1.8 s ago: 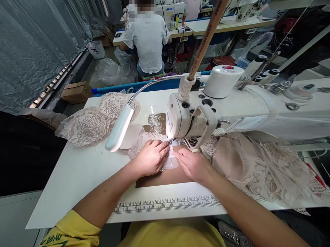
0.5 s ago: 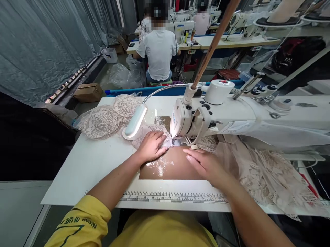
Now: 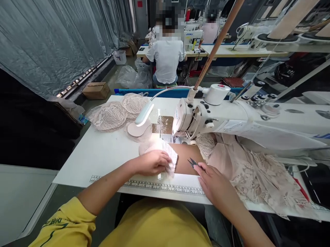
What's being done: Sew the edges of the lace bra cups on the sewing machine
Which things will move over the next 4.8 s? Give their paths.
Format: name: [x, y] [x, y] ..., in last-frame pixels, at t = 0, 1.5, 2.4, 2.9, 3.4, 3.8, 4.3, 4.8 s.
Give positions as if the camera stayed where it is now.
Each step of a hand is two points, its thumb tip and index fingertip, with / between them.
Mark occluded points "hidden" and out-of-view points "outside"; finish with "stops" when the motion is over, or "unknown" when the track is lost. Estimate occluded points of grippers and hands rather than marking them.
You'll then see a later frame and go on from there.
pink lace bra cup: [160, 152] [159, 171] [161, 176] [160, 177] [161, 179] [165, 177] stops
black thread snips: [195, 165] [172, 152] [171, 154] [173, 154] [169, 157] [171, 152] [173, 155] [174, 155]
left hand: [165, 166]/[170, 169] [164, 154]/[166, 157] [166, 158]/[155, 159] [167, 159]/[155, 158] [162, 162]/[164, 160] [154, 157]/[161, 151] [163, 159]/[162, 160] [167, 157]/[166, 160]
right hand: [202, 176]/[193, 167] [169, 154]/[163, 150] [167, 157]/[161, 153] [168, 157]/[164, 154] [164, 157]/[162, 150] [165, 156]/[167, 155] [166, 157]/[166, 159] [168, 155]/[164, 155]

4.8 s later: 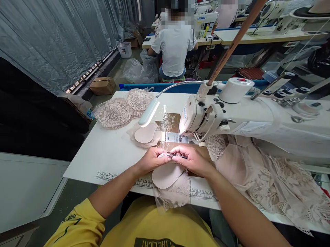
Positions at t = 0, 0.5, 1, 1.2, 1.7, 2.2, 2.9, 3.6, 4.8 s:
pink lace bra cup: [171, 180] [170, 178] [185, 186] [184, 188] [183, 185] [183, 185] [183, 185] [183, 185] [140, 151]
pink lace bra cup: [145, 134] [145, 134] [150, 153] [152, 155] [154, 161] [155, 162] [155, 165] [153, 171] [124, 152]
black thread snips: [180, 156] [183, 155] [186, 159] [176, 152] [171, 144] [170, 143] [169, 147] [167, 149] [145, 141]
left hand: [173, 158]/[171, 161] [161, 146]/[158, 144] [158, 140]/[156, 142] [159, 143]/[159, 145] [155, 151]/[158, 148] [163, 149]/[163, 147] [165, 150]/[166, 152] [166, 158]/[155, 157] [122, 142]/[121, 144]
right hand: [173, 157]/[170, 156] [174, 156]/[171, 148] [183, 160]/[181, 163] [170, 154]/[167, 146] [167, 150]/[167, 143] [168, 146]/[167, 144] [166, 149]/[164, 148] [165, 152]/[165, 154] [149, 140]/[147, 141]

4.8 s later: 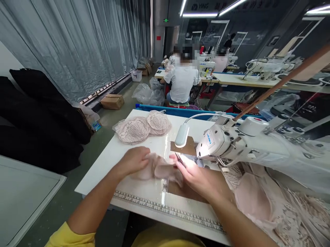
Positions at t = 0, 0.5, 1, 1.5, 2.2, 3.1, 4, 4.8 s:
pink lace bra cup: [145, 169] [133, 128] hidden hidden hidden hidden hidden hidden
black thread snips: [180, 161] [221, 182] [261, 205] [278, 218] [208, 201] [243, 198] stops
pink lace bra cup: hidden hidden [257, 206] [267, 225] [171, 222] [168, 223] hidden outside
pink lace bra cup: hidden hidden hidden hidden [172, 179] [154, 236] [135, 167] [135, 167]
left hand: [147, 159]/[146, 160] [143, 136]/[142, 126] [197, 189]/[196, 185] [300, 213]/[280, 213] [185, 204]/[182, 193] [188, 207]/[186, 201] [168, 191]/[168, 168] outside/[205, 213]
right hand: [177, 160]/[172, 160] [169, 145]/[164, 144] [266, 205]/[266, 200] [289, 220]/[274, 209] [218, 213]/[202, 198] [219, 211]/[212, 194] unknown

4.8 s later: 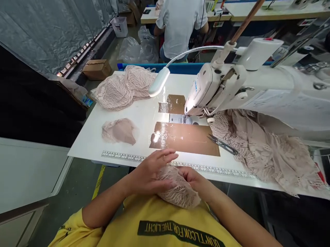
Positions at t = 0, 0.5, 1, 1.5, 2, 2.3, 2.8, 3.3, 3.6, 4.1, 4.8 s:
pink lace bra cup: [177, 187] [177, 168] [177, 149] [172, 156] [172, 162] [172, 162] [173, 166] [178, 160] [163, 133] [169, 125] [170, 122]
left hand: [175, 189]/[181, 159] [171, 155]/[160, 164] [145, 138]/[168, 141] [160, 182]/[153, 189] [170, 163]/[169, 160] [170, 159]/[171, 156] [174, 156]/[169, 159] [181, 150]/[176, 153] [159, 123]/[154, 130] [186, 132]/[182, 135] [183, 127]/[186, 125]
right hand: [173, 185]/[173, 184] [181, 159]/[176, 152] [190, 148]/[189, 156] [185, 150]/[183, 148] [176, 158]/[177, 163] [173, 155]/[178, 162] [177, 151]/[178, 156] [182, 145]/[183, 151] [198, 139]/[194, 138] [193, 132]/[185, 134] [193, 130]/[184, 128]

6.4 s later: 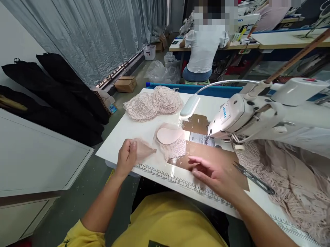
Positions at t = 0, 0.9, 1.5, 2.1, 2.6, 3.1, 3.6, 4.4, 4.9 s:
pink lace bra cup: [171, 141] [151, 139] [155, 137] stops
pink lace bra cup: [140, 149] [282, 191] [197, 176] [206, 176] [204, 180] [204, 196] [203, 189] [207, 195] [202, 190]
left hand: [137, 143]/[137, 148] [166, 156]/[164, 140] [200, 183]/[190, 181] [175, 161]/[168, 163] [204, 215]/[212, 162] [187, 170]/[184, 160] [193, 170]/[192, 171] [204, 182]/[206, 171] [203, 176]/[201, 158]
right hand: [193, 169]/[188, 158] [278, 214]/[264, 206] [206, 181]/[205, 179] [236, 181]/[240, 181] [203, 174]/[196, 174] [224, 206]/[212, 204] [214, 185]/[210, 186] [209, 177]/[204, 176] [205, 179]/[206, 186]

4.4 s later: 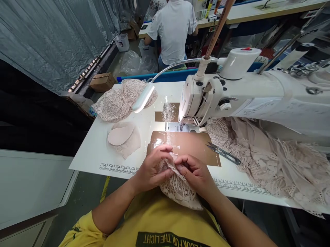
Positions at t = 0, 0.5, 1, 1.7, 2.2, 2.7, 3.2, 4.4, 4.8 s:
pink lace bra cup: [176, 184] [172, 180] [174, 177] [171, 178] [169, 177] [174, 175] [137, 128] [165, 128] [165, 124]
left hand: [173, 172]/[174, 161] [172, 166]/[171, 148] [164, 171]/[169, 151] [158, 181]/[160, 153] [169, 168]/[168, 167] [172, 161]/[172, 165] [145, 122]/[143, 129] [182, 134]/[184, 134] [178, 132]/[181, 128]
right hand: [178, 165]/[174, 165] [174, 169]/[177, 174] [177, 166]/[184, 170] [170, 172]/[171, 169] [173, 163]/[176, 169] [175, 160]/[177, 163] [199, 148]/[197, 146] [188, 140]/[181, 134] [190, 141]/[180, 134]

